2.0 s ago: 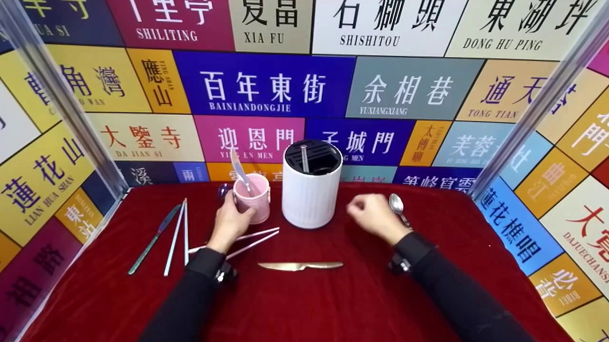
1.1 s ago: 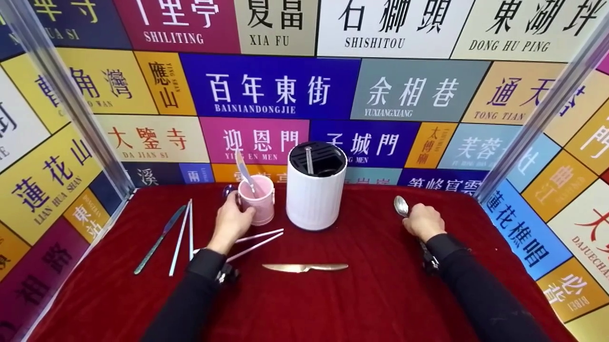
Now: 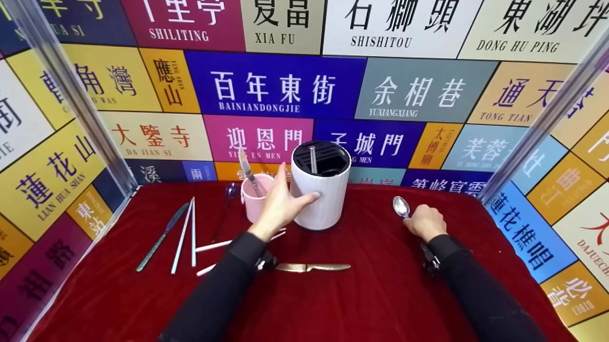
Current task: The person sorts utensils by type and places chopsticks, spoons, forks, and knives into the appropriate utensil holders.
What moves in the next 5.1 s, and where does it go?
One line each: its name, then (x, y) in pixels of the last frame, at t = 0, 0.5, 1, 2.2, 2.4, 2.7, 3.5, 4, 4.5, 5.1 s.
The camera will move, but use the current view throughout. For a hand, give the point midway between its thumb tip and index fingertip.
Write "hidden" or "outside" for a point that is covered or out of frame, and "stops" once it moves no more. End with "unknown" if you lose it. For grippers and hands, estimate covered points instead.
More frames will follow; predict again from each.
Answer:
silver spoon: (405, 215) (403, 215) (400, 215) (357, 130) (351, 133) (348, 142) (344, 150) (344, 150) (331, 168) (331, 168)
right hand: (417, 217) (413, 219) (410, 217) (365, 119) (356, 129) (350, 146) (349, 153) (350, 154) (359, 157) (360, 172)

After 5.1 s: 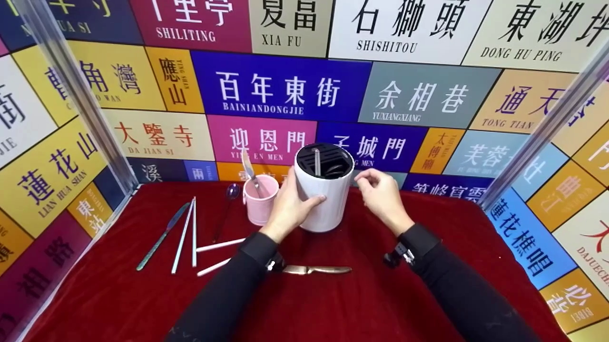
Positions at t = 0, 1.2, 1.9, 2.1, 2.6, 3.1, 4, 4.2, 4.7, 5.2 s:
gold table knife: (310, 270) (310, 270) (308, 270) (307, 271) (306, 271) (307, 266) (308, 236) (300, 224) (283, 192) (273, 183)
left hand: (316, 175) (313, 177) (309, 180) (304, 182) (276, 185) (260, 193) stops
right hand: (363, 176) (322, 254) (325, 266) (325, 266) (322, 268) (322, 265) (316, 239) (309, 223) (290, 195) (277, 180)

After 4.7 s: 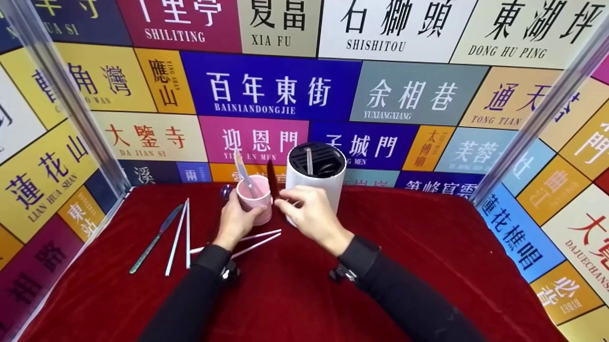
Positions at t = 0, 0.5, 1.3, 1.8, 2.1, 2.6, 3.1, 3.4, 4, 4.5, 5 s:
gold table knife: (276, 192) (265, 183) (259, 178) (257, 182) (254, 185) (252, 185) (247, 183) (247, 179) stops
right hand: (283, 195) (270, 180) (266, 177) (263, 180) (260, 186) (259, 189) (261, 190) (262, 191) (278, 199) (311, 188) (359, 167)

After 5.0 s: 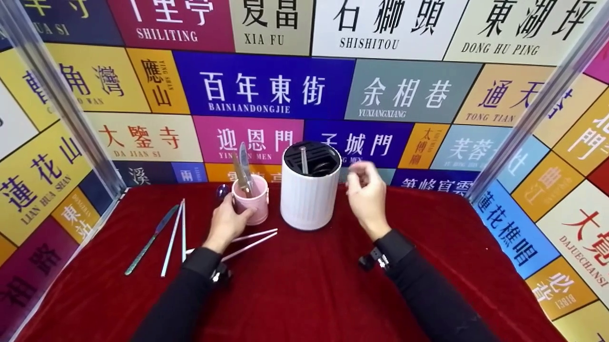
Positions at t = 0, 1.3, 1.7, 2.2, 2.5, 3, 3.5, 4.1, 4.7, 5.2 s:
pink chopstick: (241, 251) (241, 251) (241, 251) (246, 247) (241, 251) (247, 234) (253, 182) (266, 135) (287, 144) (295, 155)
left hand: (251, 196) (250, 198) (250, 209) (250, 242) (243, 249) (251, 235) (259, 183) (277, 138) (298, 148) (305, 161)
right hand: (353, 166) (329, 182) stops

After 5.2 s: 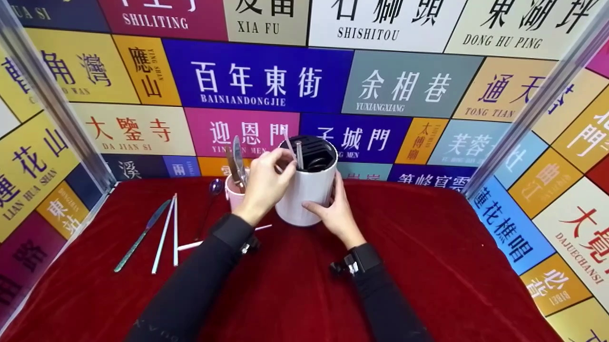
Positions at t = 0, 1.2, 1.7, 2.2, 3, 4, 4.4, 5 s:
pink chopstick: (194, 245) (194, 245) (194, 245) (239, 233) (239, 229) (253, 173) (250, 143) (272, 143)
left hand: (301, 156) (286, 172) (266, 210) (239, 231) (242, 228) (262, 172) (262, 145) (284, 142)

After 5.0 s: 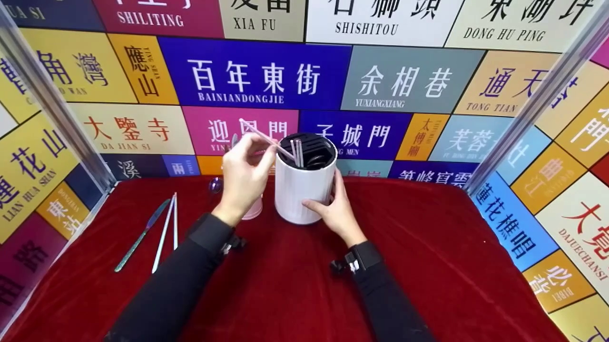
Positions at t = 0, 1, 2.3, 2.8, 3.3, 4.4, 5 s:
pink chopstick: (269, 142) (287, 146) stops
left hand: (282, 141) (297, 148) (291, 167) (279, 177) (251, 182) (187, 220) (179, 221)

